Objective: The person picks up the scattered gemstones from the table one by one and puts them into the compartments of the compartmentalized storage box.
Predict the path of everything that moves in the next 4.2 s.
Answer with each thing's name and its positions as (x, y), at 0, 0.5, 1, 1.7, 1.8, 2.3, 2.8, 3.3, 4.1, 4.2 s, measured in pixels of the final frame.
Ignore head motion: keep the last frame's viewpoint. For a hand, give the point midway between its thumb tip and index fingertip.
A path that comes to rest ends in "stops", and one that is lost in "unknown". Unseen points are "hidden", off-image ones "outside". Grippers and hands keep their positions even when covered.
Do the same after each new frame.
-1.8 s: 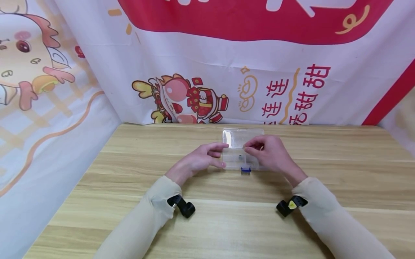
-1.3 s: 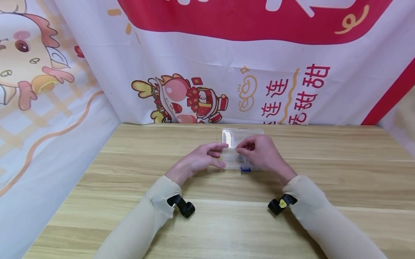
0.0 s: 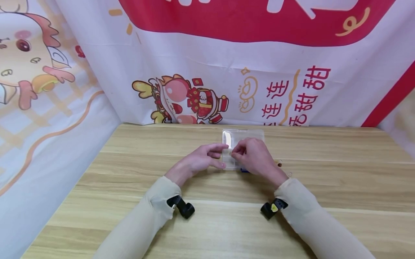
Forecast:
right hand: (229, 155) (229, 155) (229, 154) (264, 144) (267, 146) (273, 155) stops

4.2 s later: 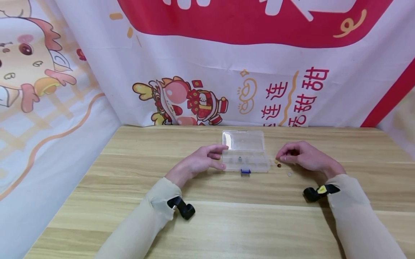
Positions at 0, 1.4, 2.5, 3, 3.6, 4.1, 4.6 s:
gray-green gemstone: (278, 160) (277, 153) (269, 158) (267, 160) (267, 159) (265, 164) (265, 164)
right hand: (275, 158) (273, 150) (266, 156) (264, 158) (264, 158) (264, 158) (269, 154)

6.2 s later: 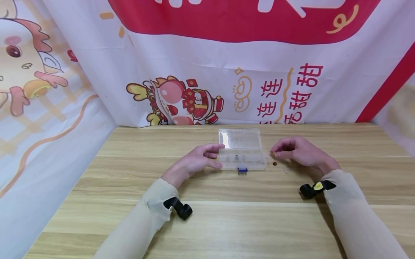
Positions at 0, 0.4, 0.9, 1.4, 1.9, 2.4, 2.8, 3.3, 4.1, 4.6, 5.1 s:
yellow gemstone: (273, 155) (272, 151) (270, 149) (267, 147) (263, 147) (258, 149) (254, 151) (251, 155) (249, 159) stops
right hand: (269, 153) (269, 150) (266, 149) (263, 146) (259, 146) (254, 149) (251, 152) (248, 156) (246, 160) stops

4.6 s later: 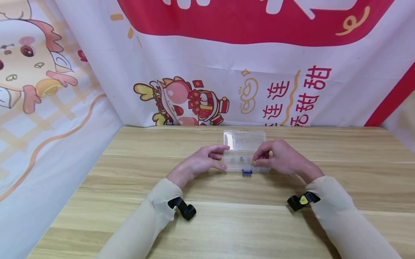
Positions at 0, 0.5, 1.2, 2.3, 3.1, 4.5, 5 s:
dark red gemstone: (280, 166) (280, 166) (280, 166) (280, 166) (280, 166) (280, 166) (279, 154)
right hand: (251, 163) (252, 162) (252, 163) (252, 161) (273, 155) (275, 165) (274, 155)

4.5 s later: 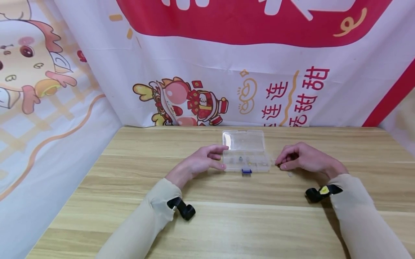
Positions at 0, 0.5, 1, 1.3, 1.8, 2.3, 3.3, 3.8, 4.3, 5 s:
dark red gemstone: (279, 165) (278, 154) (271, 150) (267, 151) (263, 150) (256, 152) (246, 159) (245, 160) (245, 160) (245, 167)
right hand: (274, 165) (273, 155) (267, 151) (263, 151) (259, 150) (252, 152) (242, 160) stops

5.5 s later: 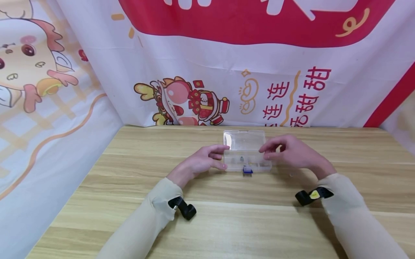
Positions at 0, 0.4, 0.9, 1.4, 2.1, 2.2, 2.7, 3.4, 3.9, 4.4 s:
translucent lilac gemstone: (291, 175) (291, 175) (291, 175) (289, 173) (284, 161) (282, 160) (273, 157) (262, 155) (254, 155) (244, 155)
right hand: (259, 154) (277, 163) (286, 172) (286, 174) (279, 161) (278, 160) (268, 156) (258, 155) (251, 156) (241, 156)

